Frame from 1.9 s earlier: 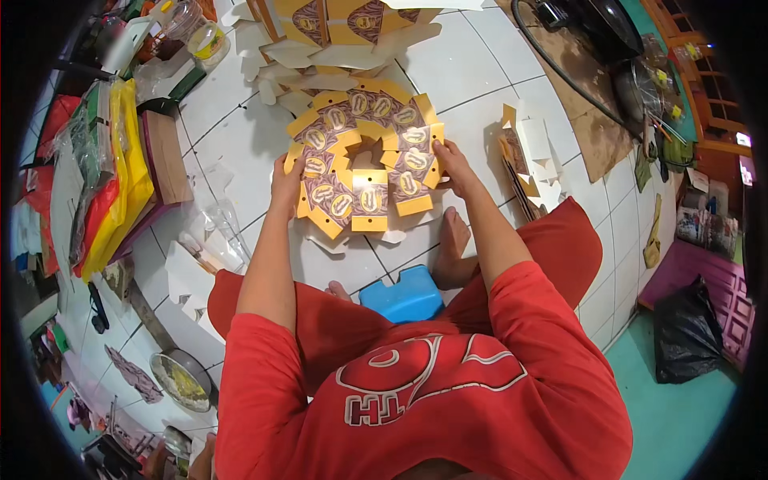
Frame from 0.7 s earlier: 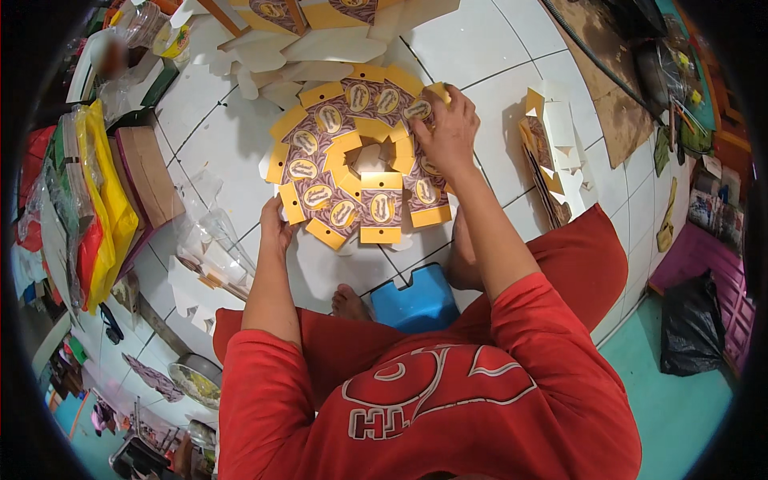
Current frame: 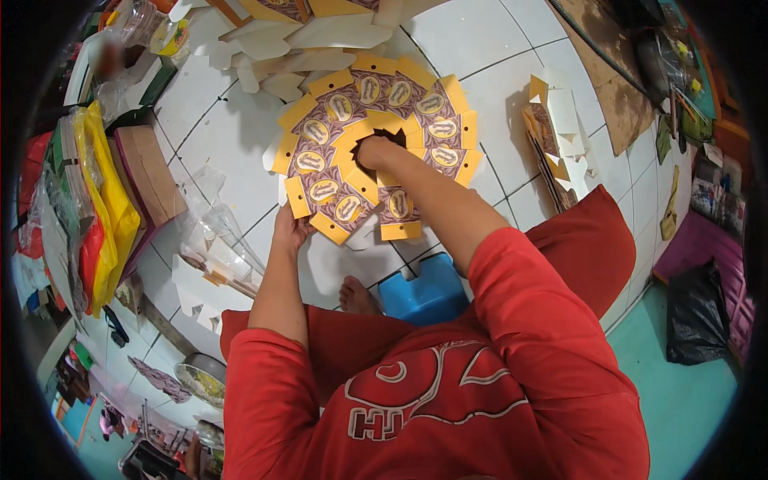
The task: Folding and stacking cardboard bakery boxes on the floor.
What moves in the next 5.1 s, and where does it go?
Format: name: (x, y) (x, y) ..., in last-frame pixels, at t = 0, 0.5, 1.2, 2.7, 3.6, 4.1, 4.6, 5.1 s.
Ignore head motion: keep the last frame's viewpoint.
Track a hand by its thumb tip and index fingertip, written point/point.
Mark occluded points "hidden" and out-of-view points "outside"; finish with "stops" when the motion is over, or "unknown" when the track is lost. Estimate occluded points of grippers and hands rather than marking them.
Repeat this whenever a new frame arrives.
full ring of nested yellow bakery boxes: (376, 146) (378, 151) (383, 147) (387, 170) (355, 190) (354, 197) (338, 202) (345, 207)
left hand: (297, 193)/(309, 193) (296, 193)/(310, 192) (292, 190)/(310, 188) (311, 173)/(266, 170) (321, 190)/(289, 185) (335, 215)/(296, 222) (320, 215)/(287, 215) (304, 187)/(274, 172)
right hand: (360, 158)/(365, 160) (364, 160)/(365, 162) (434, 147)/(471, 126) (472, 189)/(473, 192) (421, 125)/(421, 107) (380, 114)/(378, 99) (373, 113)/(369, 96) (408, 135)/(413, 124)

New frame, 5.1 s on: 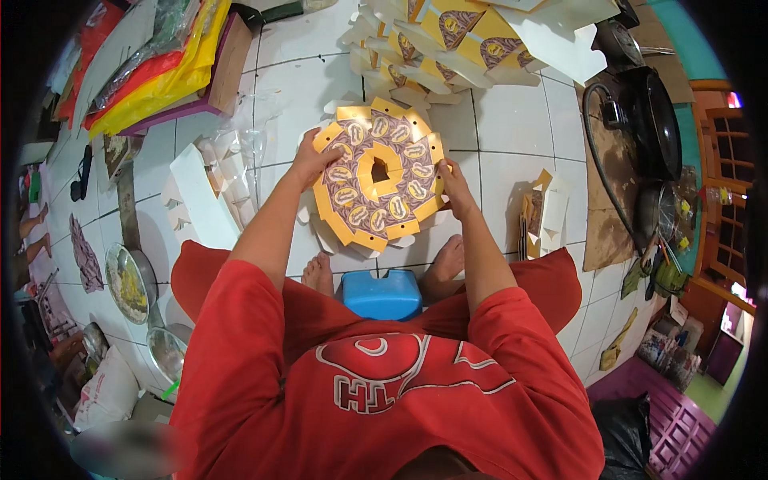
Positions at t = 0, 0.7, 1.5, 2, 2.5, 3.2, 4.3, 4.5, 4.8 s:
full ring of nested yellow bakery boxes: (379, 174) (361, 184) (362, 183) (362, 183) (362, 183) (346, 176) (273, 148) outside outside
half ring of nested yellow bakery boxes: hidden outside outside (550, 52) (499, 166) (491, 143) stops
left hand: (346, 153)/(326, 131) (312, 173)/(293, 150) outside (541, 104)/(459, 21) (470, 214)/(434, 181) (325, 215)/(311, 215) (172, 216)/(157, 192) unknown
right hand: (439, 163)/(444, 161) (417, 164)/(417, 155) outside (619, 90)/(593, 66) (506, 192)/(501, 186) (364, 124)/(363, 100) (383, 101)/(395, 51) unknown

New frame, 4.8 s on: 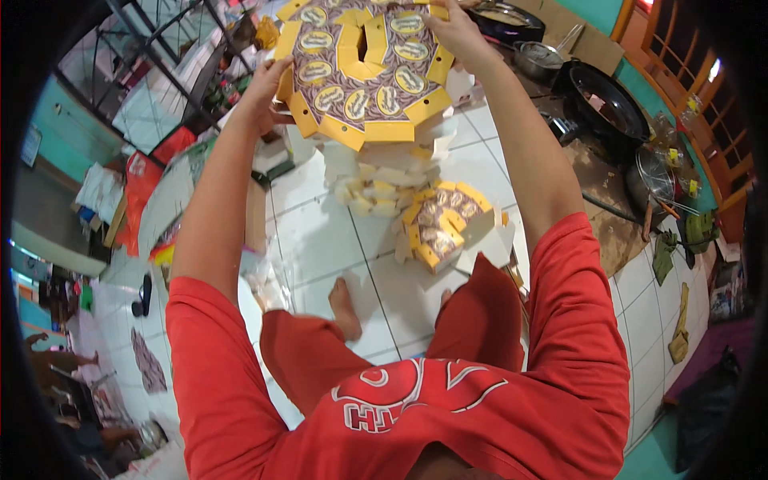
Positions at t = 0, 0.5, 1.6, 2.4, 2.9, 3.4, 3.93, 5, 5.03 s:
full ring of nested yellow bakery boxes: (362, 62) (375, 75) (376, 82) stops
pile of flat white box blanks: (535, 261) (535, 261) (535, 261) (552, 296) (564, 308) stops
single yellow bakery box: hidden hidden hidden (537, 271) (549, 285) (550, 272) (512, 240) (415, 348) (413, 349)
left hand: (295, 56)/(283, 62) (317, 64)/(300, 61) (421, 219)/(435, 190) (451, 252)/(456, 231) (453, 251)/(458, 227) (428, 291)/(437, 269) (473, 271)/(483, 239) (417, 330)/(427, 334) (417, 330)/(427, 334)
right hand: (428, 13)/(430, 6) (423, 44)/(436, 48) (526, 159)/(532, 153) (522, 301)/(526, 295) (529, 306)/(536, 306) (542, 277)/(540, 282) (531, 270)/(527, 262) (425, 304)/(425, 298) (425, 305)/(424, 299)

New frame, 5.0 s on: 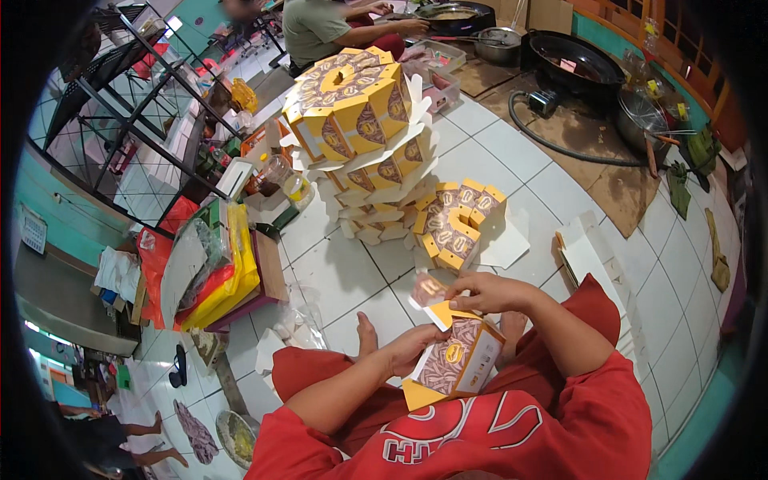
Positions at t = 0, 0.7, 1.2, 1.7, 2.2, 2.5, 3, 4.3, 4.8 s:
single yellow bakery box: (451, 354) (426, 331) (396, 326) (389, 337) (363, 309) (350, 295) (347, 295) (386, 299) (394, 316)
left hand: (451, 333)/(463, 335) (429, 339)/(438, 332) (400, 325)/(405, 308) (391, 339)/(394, 322) (357, 291)/(363, 282) (335, 281)/(339, 270) (346, 286)/(344, 276) (405, 334)/(421, 306) (416, 328)/(419, 317)
right hand: (451, 304)/(450, 299) (425, 292)/(425, 284) (386, 288)/(385, 283) (377, 310)/(378, 304) (392, 310)/(385, 298) (394, 315)/(383, 300) (393, 298)/(384, 288) (408, 282)/(404, 261) (392, 312)/(383, 290)

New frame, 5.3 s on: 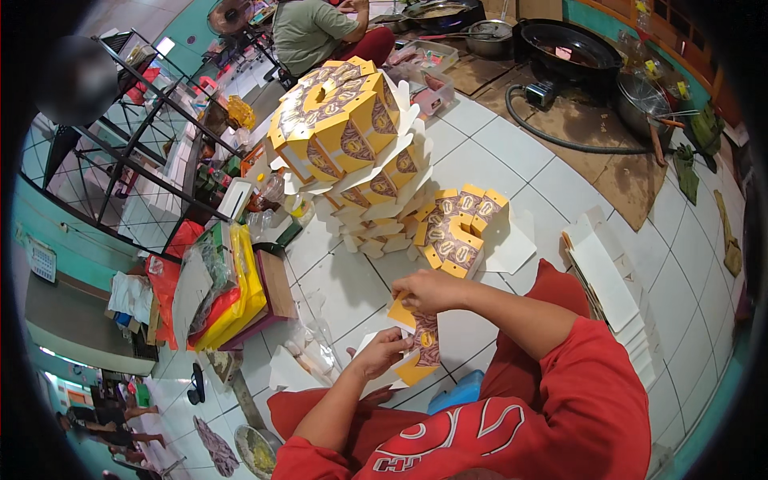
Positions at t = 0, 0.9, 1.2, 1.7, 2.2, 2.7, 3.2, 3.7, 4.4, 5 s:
single yellow bakery box: (410, 340) (366, 313) (363, 311) (372, 304) (373, 305) (377, 307) (383, 302) (383, 304) (378, 305) (383, 300)
left hand: (411, 338)/(416, 338) (356, 299)/(357, 288) (347, 296)/(347, 285) (371, 296)/(367, 284) (368, 296)/(370, 285) (375, 298)/(370, 284) (377, 298)/(375, 285) (382, 300)/(380, 288) (379, 302)/(379, 294) (375, 301)/(377, 292)
right hand: (407, 307)/(398, 298) (391, 321)/(379, 302) (384, 322)/(378, 304) (402, 308)/(385, 295) (401, 306)/(390, 297) (398, 313)/(386, 303) (399, 318)/(396, 307) (400, 316)/(398, 308) (396, 310)/(393, 300) (393, 303)/(389, 277)

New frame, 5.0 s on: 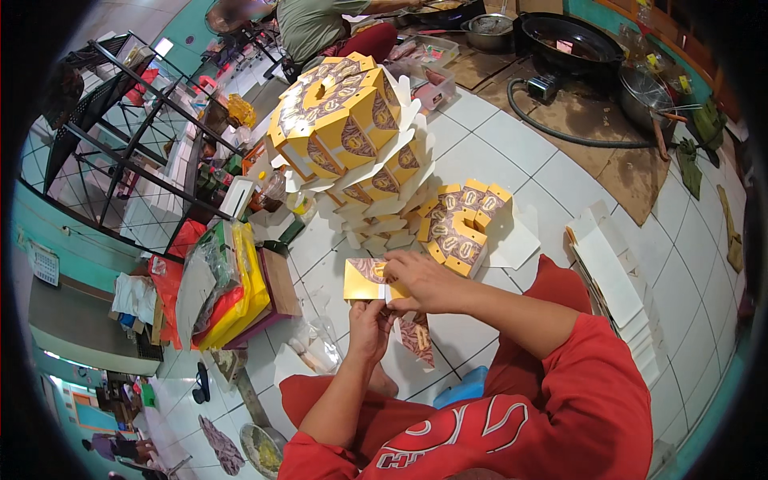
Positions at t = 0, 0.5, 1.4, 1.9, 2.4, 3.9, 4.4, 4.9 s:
single yellow bakery box: (386, 298) (380, 311) (378, 298) (390, 298) (404, 305) (421, 304) (366, 235) (469, 307)
left hand: (379, 299)/(380, 290) (370, 289)/(372, 279) (377, 295)/(377, 284) (385, 296)/(397, 296) (393, 300)/(412, 306) (350, 283)/(354, 265) (323, 267)/(317, 261) (426, 299)/(416, 279)
right hand: (397, 300)/(393, 274) (388, 294)/(388, 282) (389, 298)/(387, 276) (397, 307)/(388, 274) (405, 309)/(392, 277) (430, 237)/(416, 209) (437, 218)/(429, 203) (481, 281)/(457, 244)

